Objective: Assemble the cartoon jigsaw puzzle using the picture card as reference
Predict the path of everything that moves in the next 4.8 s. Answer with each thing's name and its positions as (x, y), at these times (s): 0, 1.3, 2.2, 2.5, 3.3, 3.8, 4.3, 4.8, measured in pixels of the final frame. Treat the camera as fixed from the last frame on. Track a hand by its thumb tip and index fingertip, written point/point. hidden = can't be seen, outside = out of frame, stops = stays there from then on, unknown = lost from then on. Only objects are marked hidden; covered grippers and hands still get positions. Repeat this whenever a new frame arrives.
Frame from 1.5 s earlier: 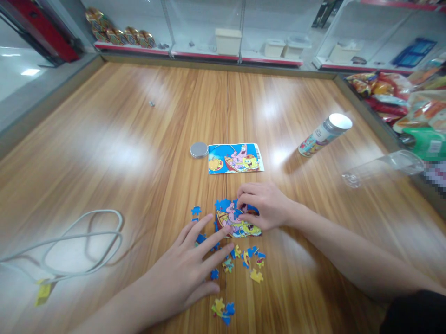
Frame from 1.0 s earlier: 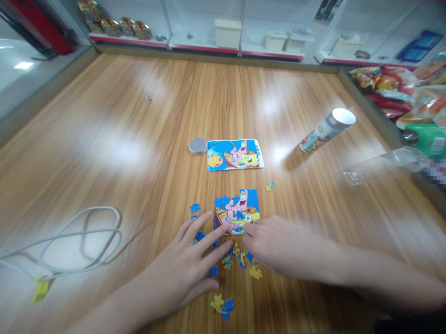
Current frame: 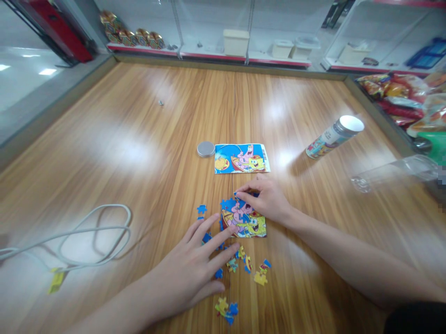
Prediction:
blue puzzle piece with white edge: (236, 194) (238, 195) (233, 194) (232, 193) (222, 192) stops
left hand: (220, 281)/(239, 247) (220, 279)/(240, 248) (222, 283)/(242, 248) (221, 283)/(242, 249) (223, 285)/(244, 249) (215, 261)/(224, 234) (216, 246)/(216, 240) (209, 219)/(207, 217)
right hand: (238, 193)/(238, 194) (244, 222)/(250, 218) (243, 186)/(234, 187) (233, 196)/(232, 190) (225, 192)/(222, 189) (231, 193)/(228, 192) (235, 196)/(232, 197) (224, 217)/(222, 215)

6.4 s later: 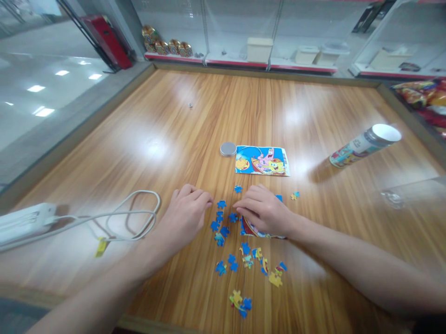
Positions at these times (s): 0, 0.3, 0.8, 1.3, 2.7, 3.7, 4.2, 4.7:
blue puzzle piece: (220, 216) (220, 216) (232, 231) (262, 192) (256, 197) hidden hidden hidden
left hand: (208, 204)/(209, 207) (214, 228)/(211, 223) (224, 231)/(226, 235) (235, 252)/(248, 233) (233, 250)/(248, 233) (215, 205)/(221, 200) (217, 205)/(218, 206) (224, 208)/(223, 210)
right hand: (240, 211)/(237, 211) (250, 196)/(248, 199) (230, 241)/(231, 225) (267, 189)/(265, 191) (262, 196)/(269, 196) (258, 192)/(251, 194) (259, 191)/(251, 190) (241, 209)/(238, 202)

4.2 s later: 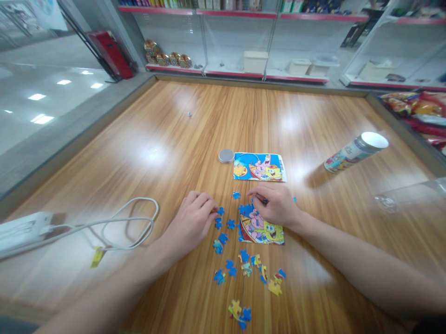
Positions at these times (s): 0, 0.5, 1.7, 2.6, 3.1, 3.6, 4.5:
blue puzzle piece: (221, 212) (227, 215) (250, 200) (250, 202) (249, 202) (247, 202) (232, 204)
left hand: (215, 211)/(216, 213) (222, 214)/(222, 217) (233, 250)/(245, 236) (232, 252)/(248, 235) (231, 252)/(247, 236) (213, 209)/(218, 208) (217, 217)/(219, 215)
right hand: (256, 197)/(249, 197) (239, 215)/(236, 208) (259, 202)/(249, 196) (252, 202)/(252, 203) (253, 205)/(253, 205) (251, 205)/(247, 204) (234, 206)/(233, 204)

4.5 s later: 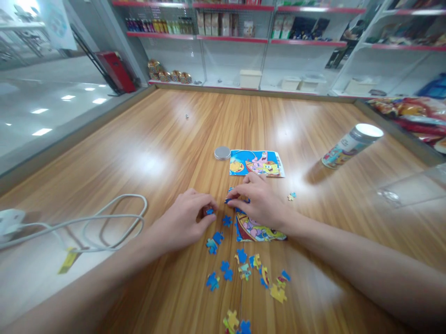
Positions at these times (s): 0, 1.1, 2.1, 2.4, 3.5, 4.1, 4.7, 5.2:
blue puzzle pieces with white line: (245, 328) (245, 328) (257, 325) stops
left hand: (212, 215)/(214, 214) (220, 228)/(222, 230) (234, 255)/(250, 231) (250, 263)/(255, 217) (253, 257)/(253, 220) (251, 254)/(255, 220) stops
right hand: (230, 203)/(229, 200) (252, 293)/(260, 291) (261, 311)/(257, 308) (262, 205)/(262, 204) (252, 195)/(255, 196) (256, 191)/(251, 187) (257, 191)/(254, 183) (261, 321)/(258, 308)

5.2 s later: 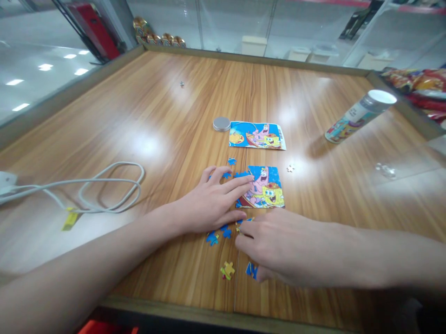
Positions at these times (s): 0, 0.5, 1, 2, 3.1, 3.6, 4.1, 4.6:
blue puzzle pieces with white line: (252, 271) (246, 240) (244, 168) (245, 167) (244, 170) stops
right hand: (256, 269)/(253, 259) (250, 240)/(249, 244) (251, 157)/(243, 161) (243, 162)/(246, 164) (248, 168)/(249, 170) (247, 167)/(243, 169) (248, 168)/(245, 171) (248, 173)/(248, 170)

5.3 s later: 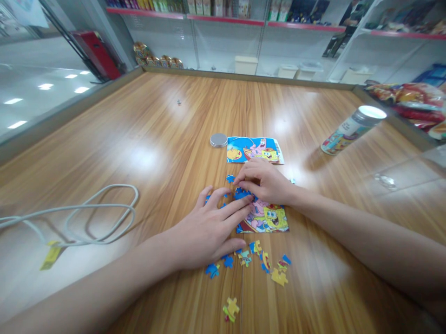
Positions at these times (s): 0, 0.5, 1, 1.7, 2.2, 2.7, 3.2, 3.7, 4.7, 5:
blue puzzle piece: (226, 195) (226, 195) (226, 195) (226, 195) (230, 196) (230, 196) (244, 187) (241, 188) (240, 189) hidden
left hand: (247, 245)/(256, 208) (246, 245)/(255, 209) (246, 246)/(255, 210) (210, 189)/(222, 180) (225, 197)/(227, 194) (227, 199)/(227, 201) (240, 230)/(251, 223) (237, 228)/(251, 222) (223, 203)/(232, 198) (225, 201)/(229, 183)
right hand: (240, 184)/(237, 187) (241, 186)/(239, 184) (253, 178)/(247, 176) (255, 180)/(248, 177) (249, 183)/(244, 183) (230, 198)/(232, 195) (245, 182)/(246, 184) (243, 184)/(247, 188) (246, 182)/(240, 174) (241, 190)/(233, 182)

